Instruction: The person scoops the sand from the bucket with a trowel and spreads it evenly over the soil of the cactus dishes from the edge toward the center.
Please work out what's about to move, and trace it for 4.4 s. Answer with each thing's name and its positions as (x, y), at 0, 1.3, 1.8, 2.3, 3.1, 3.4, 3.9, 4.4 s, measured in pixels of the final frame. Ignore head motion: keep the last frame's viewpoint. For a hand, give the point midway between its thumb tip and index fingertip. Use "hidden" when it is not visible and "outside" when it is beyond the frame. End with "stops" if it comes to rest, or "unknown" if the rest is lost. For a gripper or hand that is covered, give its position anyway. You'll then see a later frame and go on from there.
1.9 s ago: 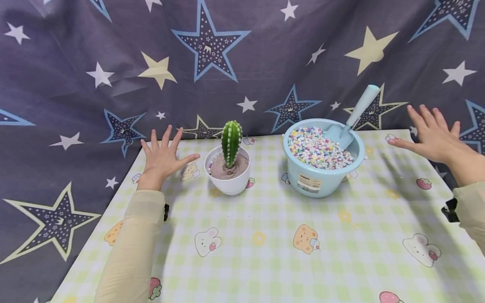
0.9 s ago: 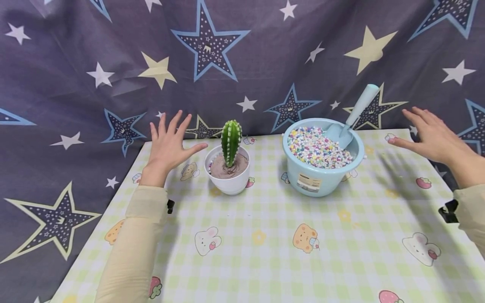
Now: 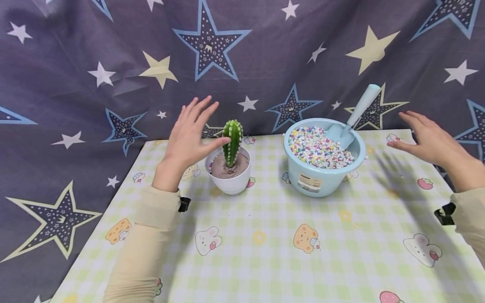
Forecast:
left hand: (218, 122) (268, 138) (279, 145) (283, 149) (285, 148) stops
right hand: (386, 126) (371, 122) (368, 120) (365, 119) (365, 102) (366, 91) (363, 85) (357, 89)

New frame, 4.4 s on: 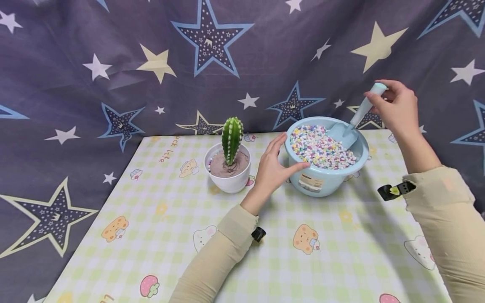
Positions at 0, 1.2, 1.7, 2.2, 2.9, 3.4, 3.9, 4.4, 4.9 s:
light blue plastic trowel: (358, 116) (375, 105) (379, 120) (380, 137) (376, 146) (375, 147) (370, 151) (364, 155) (354, 157)
right hand: (362, 88) (391, 78) (406, 97) (413, 118) (404, 129) (402, 133) (395, 139) (388, 148) (373, 155)

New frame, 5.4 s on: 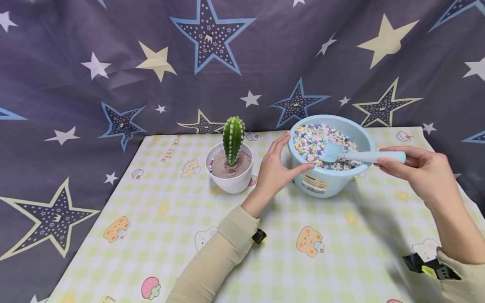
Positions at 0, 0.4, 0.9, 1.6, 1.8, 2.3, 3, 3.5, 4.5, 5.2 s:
right hand: (370, 155) (366, 153) (364, 153) (370, 154) (368, 154) (364, 150) (378, 154) (382, 155) (382, 159) (381, 160)

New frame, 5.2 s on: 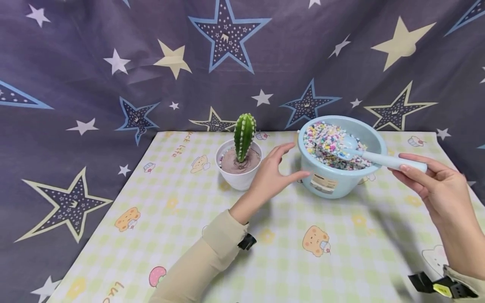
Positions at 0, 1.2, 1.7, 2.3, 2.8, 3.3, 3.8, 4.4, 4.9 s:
light blue plastic trowel: (371, 157) (368, 157) (365, 156) (356, 155) (346, 154) (333, 151) (315, 147) (305, 142) (298, 147)
left hand: (295, 157) (226, 151) (219, 152) (222, 155) (224, 157) (223, 159) unknown
right hand: (393, 160) (392, 159) (389, 158) (381, 158) (372, 156) (358, 153) (338, 147) (325, 138) (317, 141)

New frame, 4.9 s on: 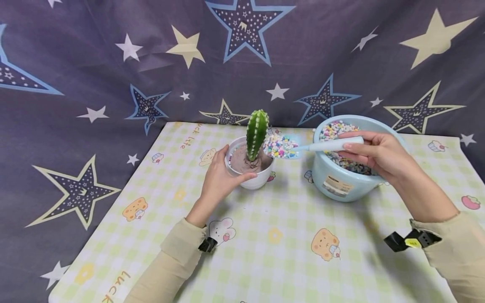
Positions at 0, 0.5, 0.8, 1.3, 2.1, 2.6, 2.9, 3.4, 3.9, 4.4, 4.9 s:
light blue plastic trowel: (314, 147) (309, 150) (306, 149) (306, 148) (303, 150) (303, 149) (302, 151) (301, 151) stops
right hand: (336, 142) (329, 143) (325, 142) (324, 140) (319, 139) (318, 139) (318, 140) (316, 141) (315, 141) stops

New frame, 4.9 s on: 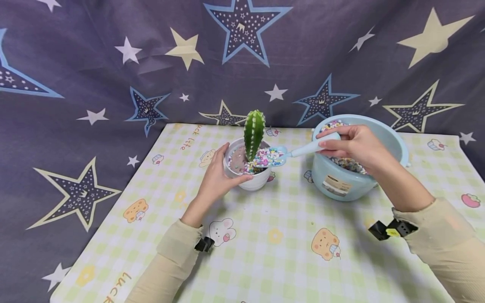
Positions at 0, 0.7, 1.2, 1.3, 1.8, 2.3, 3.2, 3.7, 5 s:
light blue plastic trowel: (296, 152) (296, 152) (293, 154) (293, 154) (293, 153) (292, 154) (290, 154) stops
right hand: (311, 140) (308, 140) (306, 140) (306, 140) (306, 140) (305, 140) (302, 140) (302, 140) (298, 140)

